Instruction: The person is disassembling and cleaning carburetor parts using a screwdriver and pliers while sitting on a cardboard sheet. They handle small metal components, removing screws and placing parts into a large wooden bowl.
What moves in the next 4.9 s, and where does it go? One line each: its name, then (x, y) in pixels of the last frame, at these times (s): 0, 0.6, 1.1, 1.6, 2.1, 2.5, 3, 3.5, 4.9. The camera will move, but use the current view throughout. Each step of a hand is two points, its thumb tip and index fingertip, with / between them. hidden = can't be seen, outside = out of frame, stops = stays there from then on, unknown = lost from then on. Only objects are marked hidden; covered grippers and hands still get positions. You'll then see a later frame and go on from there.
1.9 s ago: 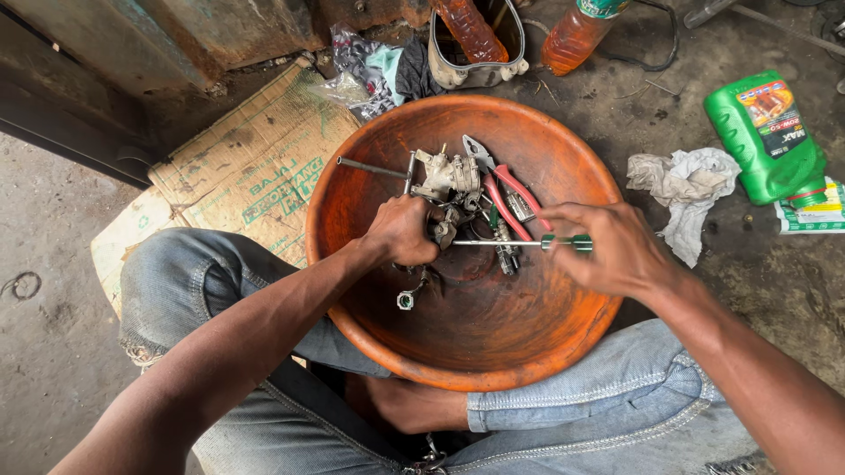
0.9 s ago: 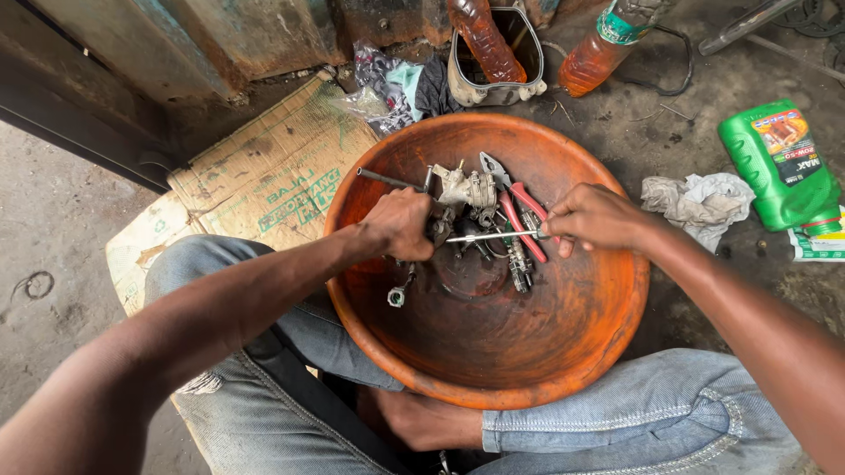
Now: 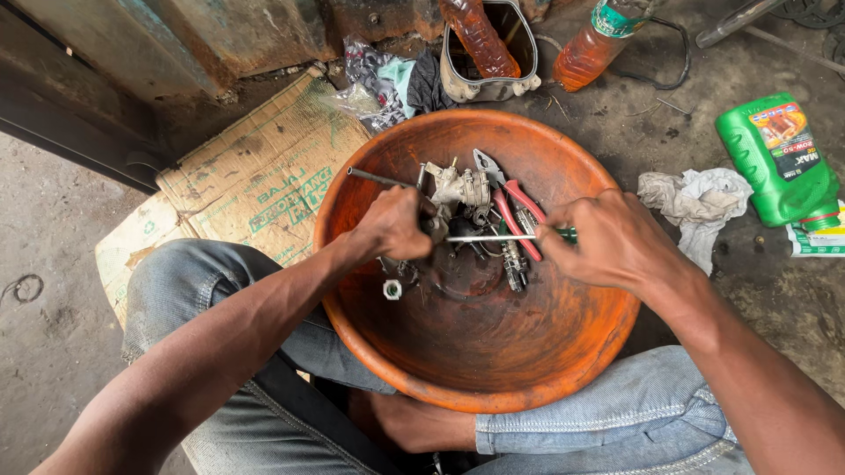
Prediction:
left hand: (417, 239)/(419, 224) (419, 234)/(423, 210) (419, 236)/(417, 218) (423, 232)/(416, 230) (423, 231)/(412, 234) (424, 231)/(407, 235) (419, 237)/(411, 238) (427, 231)/(412, 231) (430, 233)/(424, 228)
right hand: (552, 244)/(551, 224) (547, 252)/(550, 243) (541, 248)/(571, 245) (545, 236)/(539, 218) (560, 243)/(552, 227) (547, 237)/(542, 204) (556, 230)/(549, 224) (549, 229)/(549, 212) (559, 241)/(543, 205)

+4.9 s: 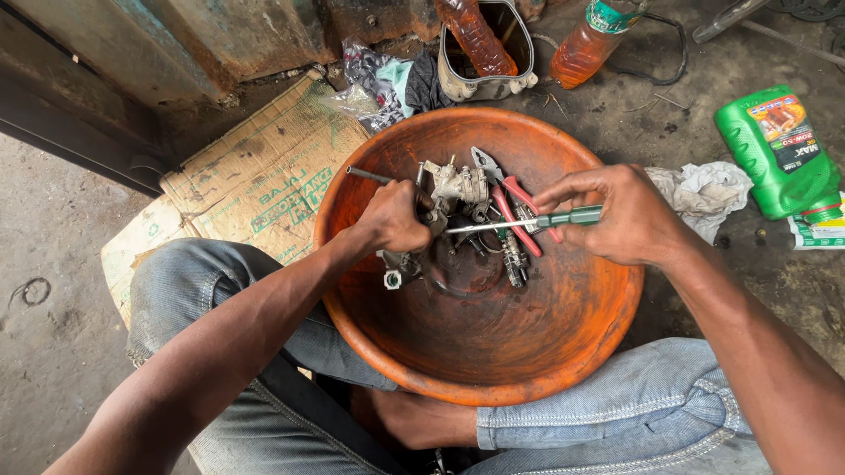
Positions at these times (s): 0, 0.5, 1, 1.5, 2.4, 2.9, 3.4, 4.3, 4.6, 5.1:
green-handled screwdriver: (528, 222) (531, 224) (533, 220) (527, 220) (471, 199) (480, 192) (488, 185) (539, 243) (509, 248) (499, 260)
metal carburetor with attached cable: (429, 231) (437, 232) (434, 232) (427, 237) (421, 267) (424, 268) (423, 267) (453, 273) (447, 274) (445, 252)
left hand: (428, 230)/(421, 225) (429, 239)/(430, 227) (439, 230)/(433, 221) (434, 229)/(427, 222) (444, 252)/(442, 234) (449, 253)/(451, 244) (445, 251)/(451, 242) (438, 304)/(472, 279) (424, 285)/(470, 274) (433, 292)/(455, 210)
right hand: (555, 236)/(539, 200) (557, 225)/(544, 190) (558, 220)/(544, 204) (561, 228)/(539, 200) (464, 247)/(465, 245) (470, 247)/(475, 246) (489, 232)/(489, 233) (568, 248)/(539, 239) (512, 239)/(508, 224) (473, 288)/(474, 237)

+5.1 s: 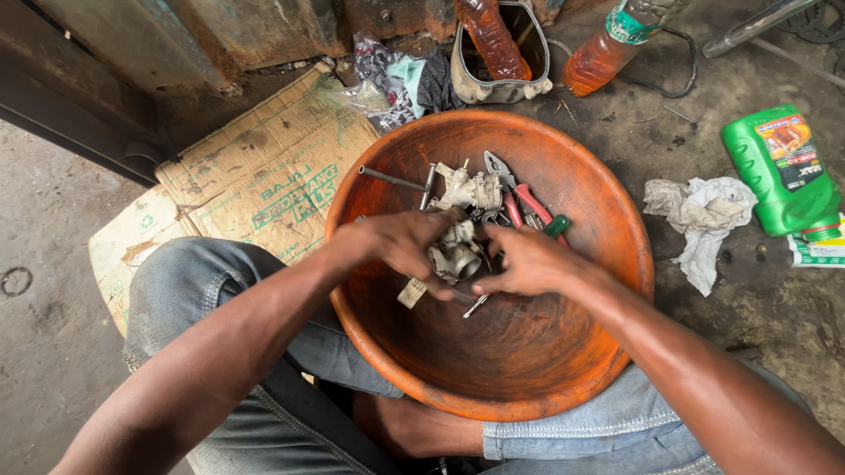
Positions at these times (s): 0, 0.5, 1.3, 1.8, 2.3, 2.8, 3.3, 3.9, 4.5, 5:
green-handled screwdriver: (515, 268) (515, 268) (515, 268) (515, 268) (515, 268) (515, 268) (502, 252) (493, 257) stops
metal carburetor with attached cable: (452, 256) (440, 259) (429, 227) (419, 245) stops
red-handled pliers: (515, 194) (515, 194) (515, 194) (515, 194) (515, 194) (511, 196) (518, 187) (546, 149) (525, 180) (502, 184)
metal T-handle wrench: (408, 183) (408, 183) (408, 183) (409, 184) (405, 172) (410, 163) (412, 164) (409, 168) (406, 173) (405, 184)
left hand: (439, 297)/(462, 213) (411, 294)/(462, 217) (422, 243)/(432, 183) (394, 190)/(409, 181) (393, 162)/(383, 175) (391, 162)/(398, 164) (384, 164)/(397, 170) (389, 168)/(399, 169) (383, 173)/(398, 175) (378, 185)/(393, 191)
right hand: (477, 292)/(478, 240) (476, 279)/(472, 258) (490, 263)/(488, 243) (497, 247)/(495, 232) (536, 220)/(535, 187) (527, 224)/(540, 225) (528, 211)/(525, 198) (577, 173)/(541, 141) (528, 236)/(525, 189) (524, 226)/(514, 167)

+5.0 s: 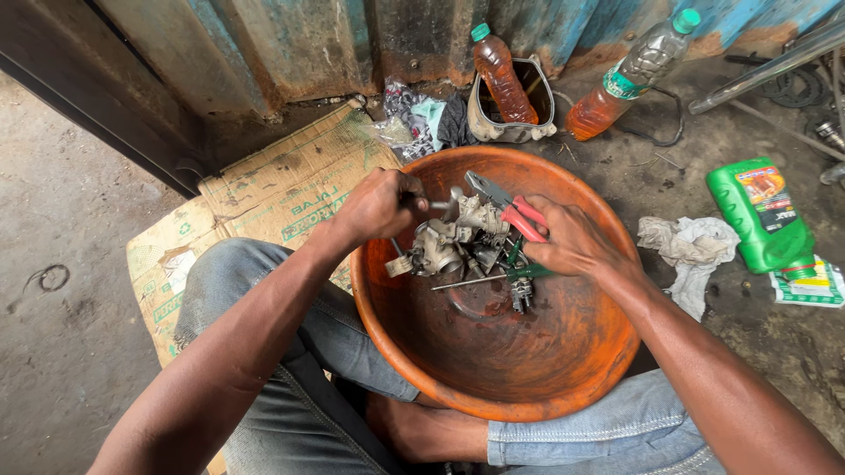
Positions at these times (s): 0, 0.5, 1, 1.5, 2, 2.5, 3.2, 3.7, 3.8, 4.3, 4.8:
green-handled screwdriver: (499, 277) (499, 277) (499, 277) (499, 277) (499, 277) (499, 277) (499, 277) (499, 277) (499, 277) (542, 241) (559, 262)
metal carburetor with attached cable: (438, 249) (438, 249) (438, 249) (438, 249) (438, 249) (438, 249) (438, 249) (438, 249) (438, 249) (450, 260) (473, 269)
red-handled pliers: (515, 210) (517, 209) (471, 190) (528, 186) (539, 219) (521, 210) (547, 201) (533, 218) (529, 225) stops
metal T-handle wrench: (432, 205) (427, 208) (425, 210) (433, 217) (425, 213) (424, 232) (436, 205) (441, 221) stops
left hand: (407, 206)/(418, 211) (405, 208)/(414, 210) (403, 211)/(409, 215) (405, 220)/(417, 215) (393, 216)/(409, 221) (397, 234)/(411, 238) (415, 212)/(423, 212) (447, 234)/(447, 223) (445, 280)/(473, 249) (448, 277)/(414, 261) (454, 283)/(468, 238)
right hand: (533, 249)/(525, 197) (518, 263)/(529, 193) (510, 239)/(474, 163) (539, 240)/(528, 163) (564, 259)/(545, 202) (547, 254)/(522, 184) (569, 238)/(548, 181) (565, 265)/(525, 246) (550, 268)/(519, 250) (562, 248)/(556, 236) (592, 258)/(579, 265)

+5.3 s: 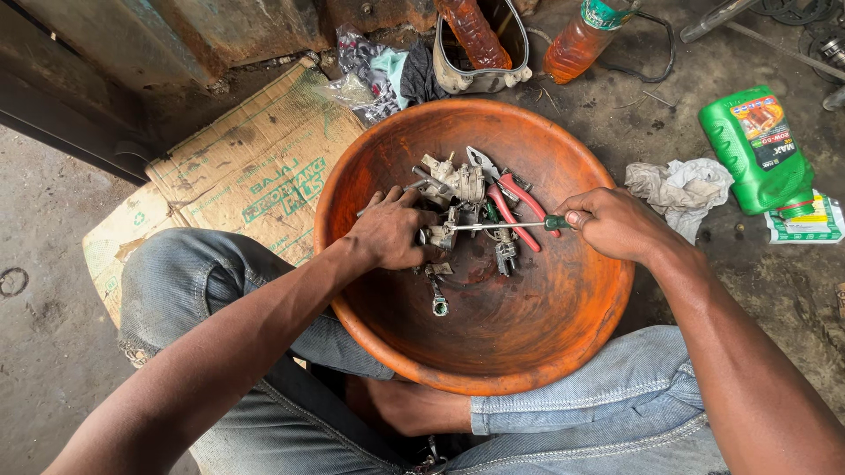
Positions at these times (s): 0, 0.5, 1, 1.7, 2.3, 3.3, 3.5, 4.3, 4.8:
metal carburetor with attached cable: (437, 237) (437, 239) (439, 238) (438, 238) (442, 236) (451, 228) stops
left hand: (441, 261)/(439, 226) (440, 260)/(437, 227) (441, 258)/(436, 226) (439, 258)/(434, 224) (436, 257)/(436, 223) (438, 246)/(429, 232) stops
right hand: (568, 218)/(554, 224) (567, 223)/(554, 222) (564, 220)/(554, 220) (565, 220)/(556, 219) (562, 221)/(556, 238) (552, 238)/(557, 254) (558, 243)/(557, 243) (564, 233)/(562, 230) (569, 222)/(551, 208)

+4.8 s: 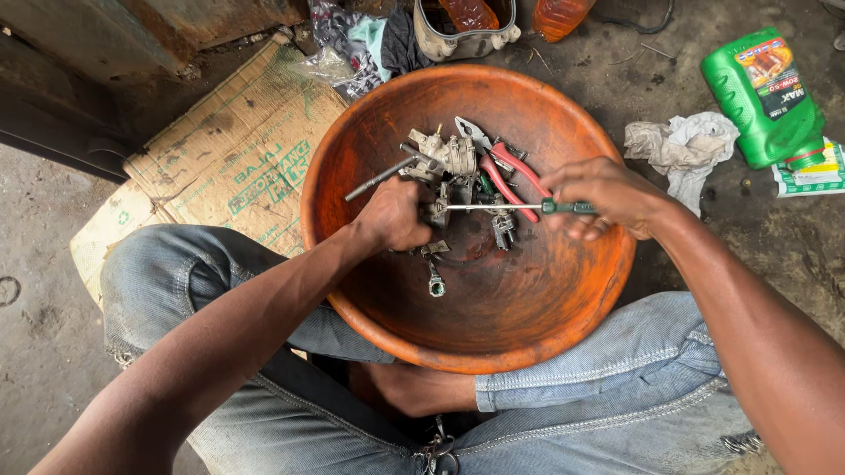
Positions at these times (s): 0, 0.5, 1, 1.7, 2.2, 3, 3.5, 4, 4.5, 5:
green-handled screwdriver: (528, 207) (528, 204) (531, 233) (533, 215) (534, 210) (535, 204) (537, 206) (536, 206) (538, 217) (525, 213)
right hand: (559, 196)/(539, 181) (562, 201)/(548, 176) (516, 219)/(511, 225) (494, 219)/(494, 219) (488, 213)/(479, 209) (474, 208)/(474, 206) (475, 209)/(477, 210) (473, 210)/(469, 205) (463, 214)/(459, 207) (451, 209)/(465, 198)

